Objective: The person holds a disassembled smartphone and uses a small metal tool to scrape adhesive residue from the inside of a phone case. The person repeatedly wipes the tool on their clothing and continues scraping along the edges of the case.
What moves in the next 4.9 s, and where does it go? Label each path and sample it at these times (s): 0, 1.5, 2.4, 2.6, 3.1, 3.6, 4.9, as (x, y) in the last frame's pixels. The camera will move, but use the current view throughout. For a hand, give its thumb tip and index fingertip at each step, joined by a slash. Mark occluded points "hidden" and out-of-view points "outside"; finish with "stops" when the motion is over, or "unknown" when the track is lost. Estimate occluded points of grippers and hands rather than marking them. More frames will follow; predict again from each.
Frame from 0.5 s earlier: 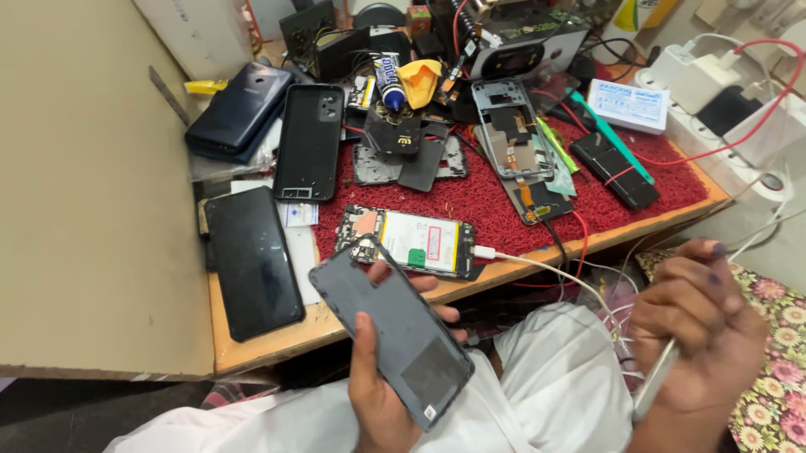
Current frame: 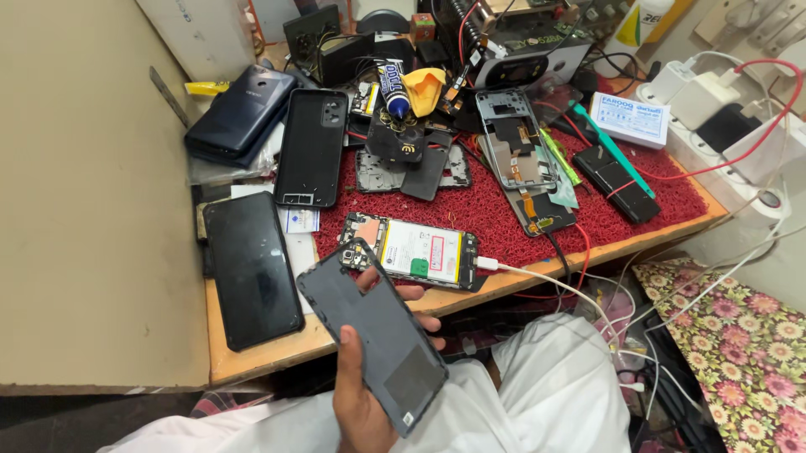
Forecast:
dark gray phone back cover: (373, 335) (447, 333) (400, 329) (397, 324) (391, 350) (377, 318) (387, 309)
thin metal scraping tool: hidden (537, 339) (692, 256) (614, 225) (625, 220) (631, 239) hidden
left hand: (339, 324)/(372, 270) (440, 340)/(445, 289) (360, 316)/(414, 288) (353, 315)/(406, 287) (340, 324)/(397, 296) (335, 308)/(390, 281) (354, 289)/(412, 270)
right hand: (474, 417)/(475, 401) (530, 351)/(536, 334) (622, 253)/(723, 101) (576, 162)/(612, 79) (563, 194)/(567, 194) (597, 199)/(572, 231) unknown

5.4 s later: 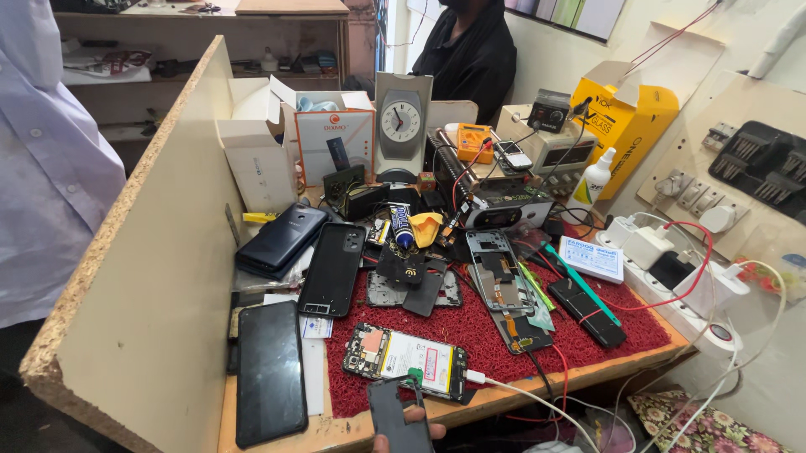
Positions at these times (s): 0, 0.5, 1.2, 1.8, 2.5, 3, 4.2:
dark gray phone back cover: (402, 425) (422, 451) outside (437, 388) outside outside (376, 439)
left hand: (377, 410)/(423, 391) outside/(433, 418) (356, 432)/(405, 392) outside/(446, 431) outside outside/(391, 422) (285, 410)/(368, 358)

